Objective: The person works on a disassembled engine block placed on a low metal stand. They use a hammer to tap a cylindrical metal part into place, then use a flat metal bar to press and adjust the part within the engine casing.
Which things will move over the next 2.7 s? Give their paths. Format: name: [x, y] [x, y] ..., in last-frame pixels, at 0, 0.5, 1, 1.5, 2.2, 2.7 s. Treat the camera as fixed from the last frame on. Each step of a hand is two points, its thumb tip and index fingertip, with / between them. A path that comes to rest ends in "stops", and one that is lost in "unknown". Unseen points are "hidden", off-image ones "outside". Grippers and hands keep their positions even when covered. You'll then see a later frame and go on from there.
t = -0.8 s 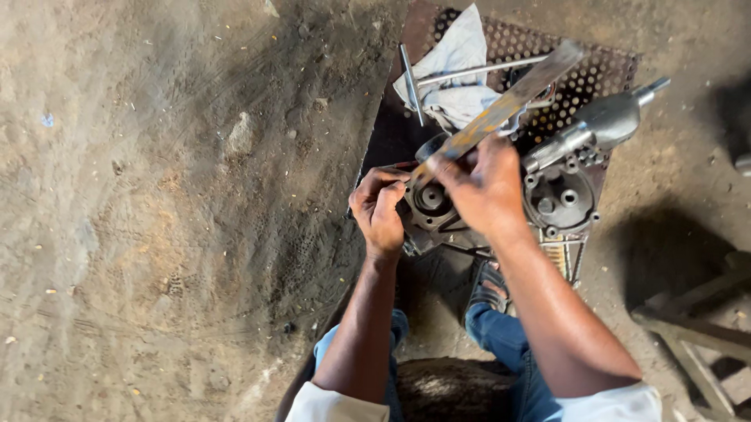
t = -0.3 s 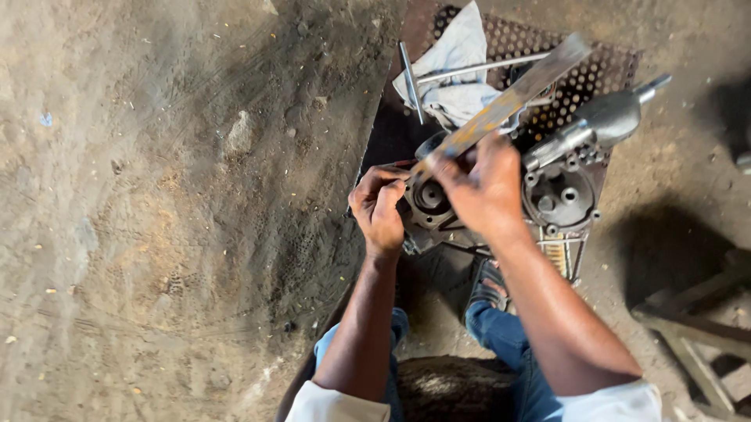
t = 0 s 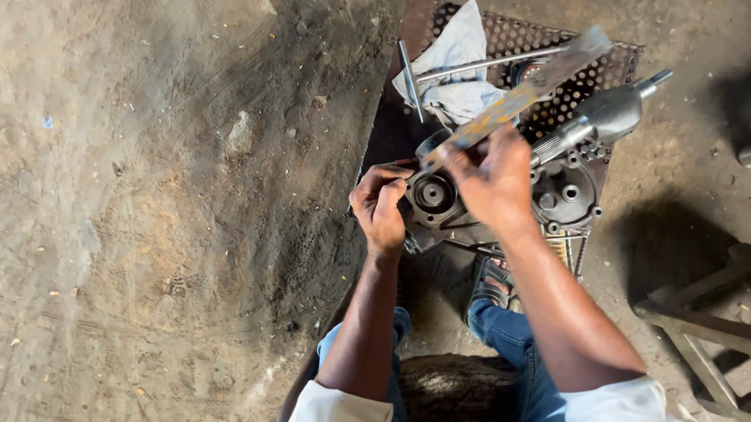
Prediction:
flat metal bar with worn yellow paint: [508, 105] [496, 112] [497, 113] [488, 113] [521, 102] [520, 107]
left hand: [395, 185]/[405, 175] [396, 186]/[406, 177] [393, 185]/[407, 176] [389, 180]/[405, 176] [403, 164]/[408, 173] [418, 178]/[419, 173]
right hand: [442, 154]/[459, 146] [441, 157]/[456, 150] [437, 160]/[454, 153] [437, 159]/[456, 148] [464, 144]/[478, 130] [454, 150]/[474, 126]

